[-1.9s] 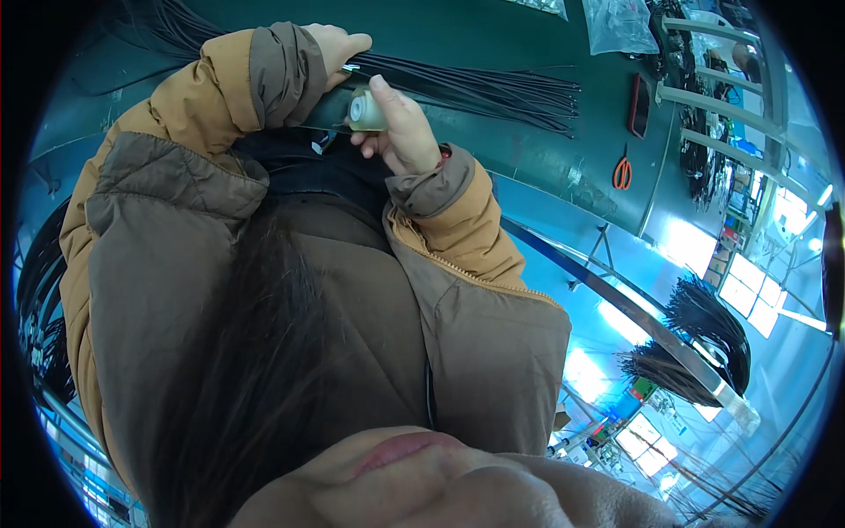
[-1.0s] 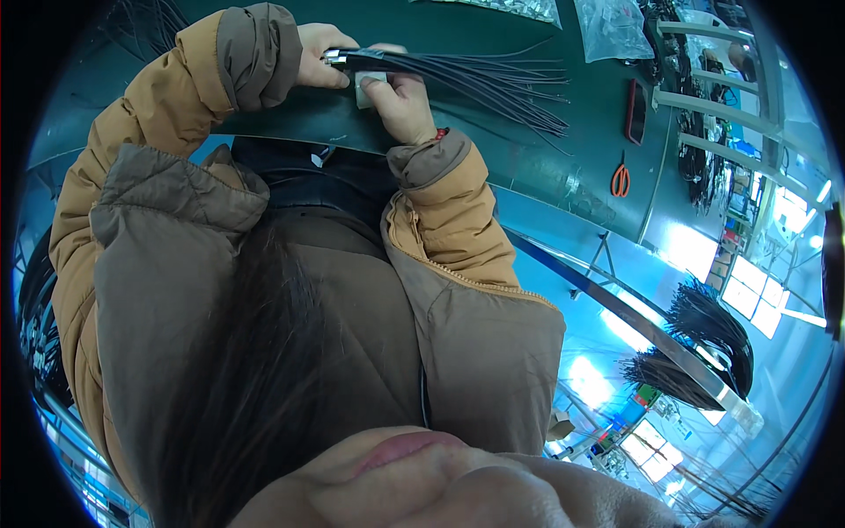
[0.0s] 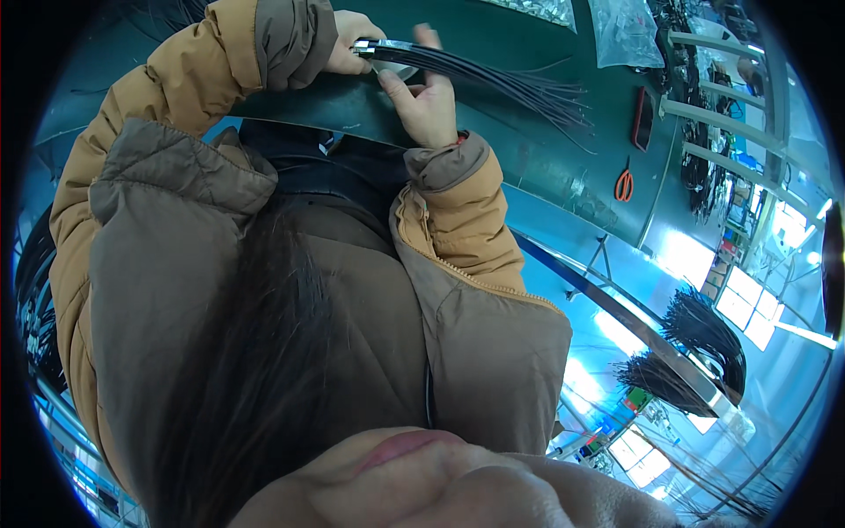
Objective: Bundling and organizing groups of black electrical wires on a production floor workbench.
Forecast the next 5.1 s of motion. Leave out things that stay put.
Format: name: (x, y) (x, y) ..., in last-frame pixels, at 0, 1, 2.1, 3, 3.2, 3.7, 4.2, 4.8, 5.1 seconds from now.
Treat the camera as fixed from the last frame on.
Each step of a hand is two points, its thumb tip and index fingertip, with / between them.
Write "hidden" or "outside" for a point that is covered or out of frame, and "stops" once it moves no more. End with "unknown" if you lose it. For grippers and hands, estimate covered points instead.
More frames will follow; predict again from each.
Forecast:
black wire bundle with metal fittings: (362, 48) (361, 57) (378, 65) (381, 62) (381, 62) (372, 55) (385, 73) (402, 64) (380, 74)
roll of clear wrapping film: (393, 70) (398, 80) hidden (401, 112) (385, 111) (355, 124) (310, 99) (326, 104) (307, 101)
left hand: (363, 68)/(377, 56) (362, 75)/(365, 66) (375, 54)/(384, 40) (401, 85)/(400, 85) (381, 64)/(373, 64) (292, 66)/(308, 15) (314, 66)/(309, 49) (309, 58)/(311, 39) (303, 78)/(297, 71)
right hand: (386, 77)/(412, 46) (377, 77)/(392, 44) (332, 118)/(327, 127) (436, 68)/(434, 43) (391, 84)/(379, 75) (364, 98)/(349, 95) (315, 73)/(322, 47) (318, 87)/(341, 58) (315, 86)/(367, 48)

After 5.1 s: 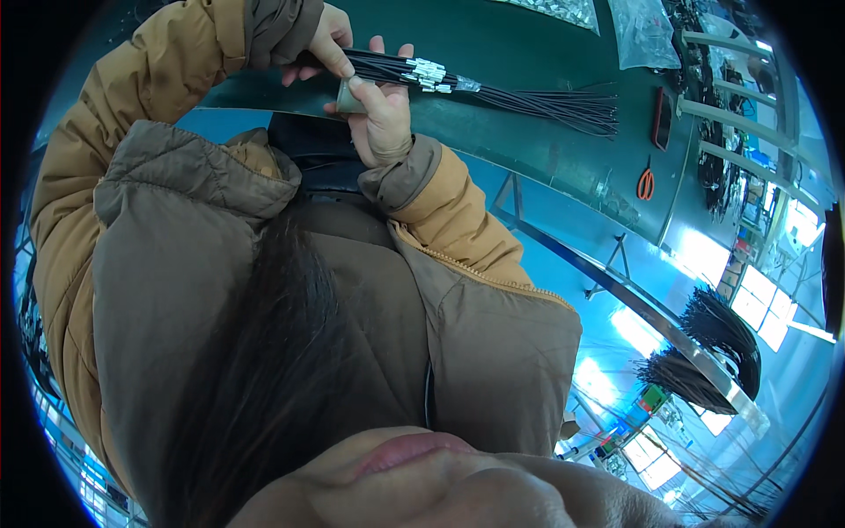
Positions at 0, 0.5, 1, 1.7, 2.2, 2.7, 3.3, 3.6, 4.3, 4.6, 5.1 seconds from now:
black wire bundle with metal fittings: (426, 74) (437, 68) (432, 73) (446, 65) (444, 68) (439, 63) (427, 88) (447, 75) (459, 51) (433, 80) (444, 78)
roll of clear wrapping film: (351, 96) (366, 97) (384, 48) (353, 120) (372, 109) (347, 140) (407, 48) (407, 48) (375, 111) (370, 113) (381, 80)
left hand: (349, 74)/(339, 67) (357, 69)/(364, 54) (347, 76)/(355, 60) (358, 61)/(368, 45) (354, 63)/(366, 47) (359, 59)/(370, 42) (359, 81)/(379, 58) (362, 68)/(389, 50) (379, 37)/(388, 24) (352, 74)/(368, 60) (354, 74)/(366, 59)
right hand: (362, 82)/(408, 47) (373, 79)/(373, 62) (367, 114)/(377, 92) (349, 94)/(349, 99) (395, 90)/(375, 84) (348, 104)/(348, 130) (405, 55)/(372, 93) (393, 114)/(419, 88) (379, 88)/(367, 90) (392, 69)/(360, 104) (390, 117)/(407, 94)

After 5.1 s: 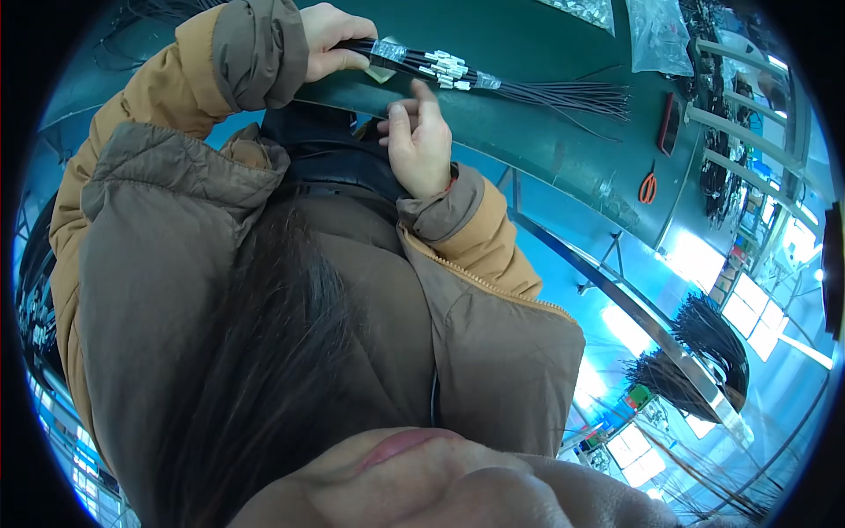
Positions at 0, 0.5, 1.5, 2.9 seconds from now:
black wire bundle with metal fittings: (448, 70) (445, 75) (432, 85) (428, 83)
roll of clear wrapping film: (382, 70) (370, 93) (378, 110) (489, 6)
left hand: (353, 63)/(366, 47) (352, 66)/(351, 52) (354, 85)/(357, 65) (400, 41)/(367, 63)
right hand: (389, 108)/(408, 85) (364, 82)/(367, 60) (392, 75)/(353, 99) (437, 62)/(459, 40)

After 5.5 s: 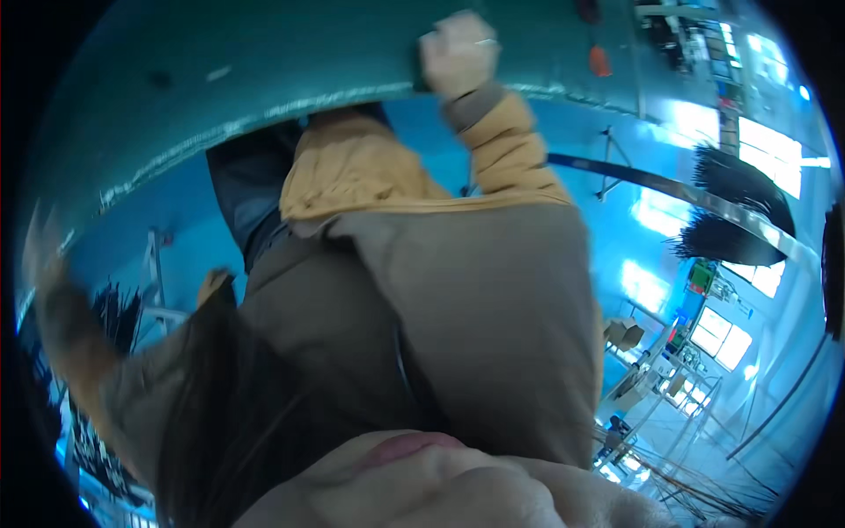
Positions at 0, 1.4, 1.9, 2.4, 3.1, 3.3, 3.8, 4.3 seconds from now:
right hand: (428, 42)/(435, 36) (480, 40)/(502, 25) (490, 36)/(509, 22) (495, 40)/(506, 29) (578, 6)/(614, 13) (573, 3)/(603, 11) (568, 5)/(602, 15) (566, 3)/(597, 20)

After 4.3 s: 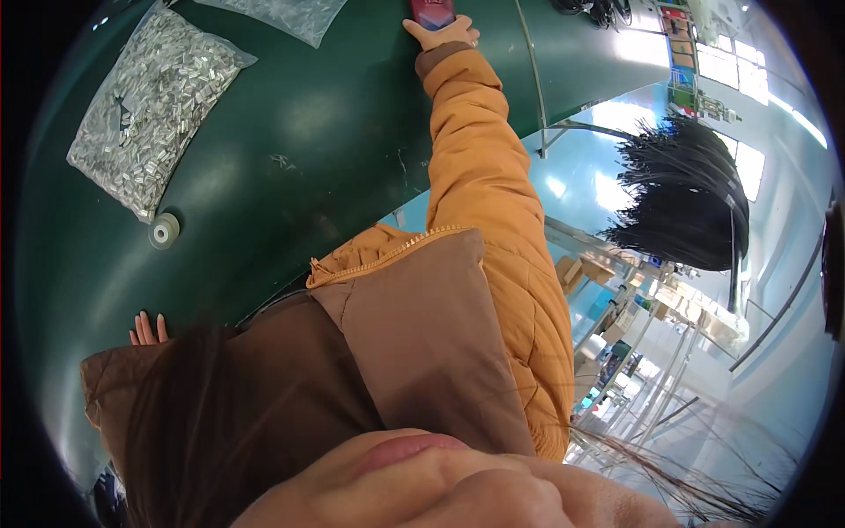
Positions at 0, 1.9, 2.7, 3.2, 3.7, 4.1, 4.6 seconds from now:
large bunch of black wire bundles: hidden hidden (726, 279) (723, 278) (725, 293) (724, 313) (721, 300)
left hand: (170, 331)/(153, 312) (656, 280)/(680, 264) (734, 278)/(733, 269) (729, 282)/(734, 262) (728, 303)/(732, 284) (732, 321)/(734, 300) (726, 304)/(730, 284)
right hand: (406, 26)/(459, 23) (698, 245)/(707, 258) (721, 287)/(728, 281) (737, 246)/(734, 233) (715, 299)/(718, 281) (724, 236)/(743, 235) (726, 296)/(738, 294)

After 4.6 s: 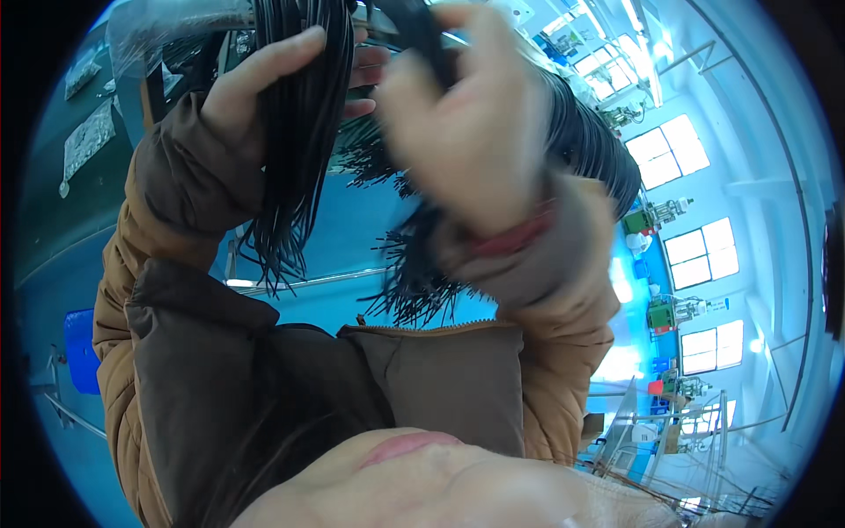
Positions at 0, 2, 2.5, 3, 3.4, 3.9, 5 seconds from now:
large bunch of black wire bundles: (306, 59) (403, 37) (154, 163) (65, 289) (48, 341) (50, 258) hidden
left hand: (301, 38)/(355, 36) outside unknown
right hand: (405, 62)/(434, 24) (476, 54)/(495, 48) (459, 40)/(479, 36) (38, 303)/(40, 311) (72, 298)/(74, 299) (73, 245)/(72, 246) (70, 165)/(70, 154)

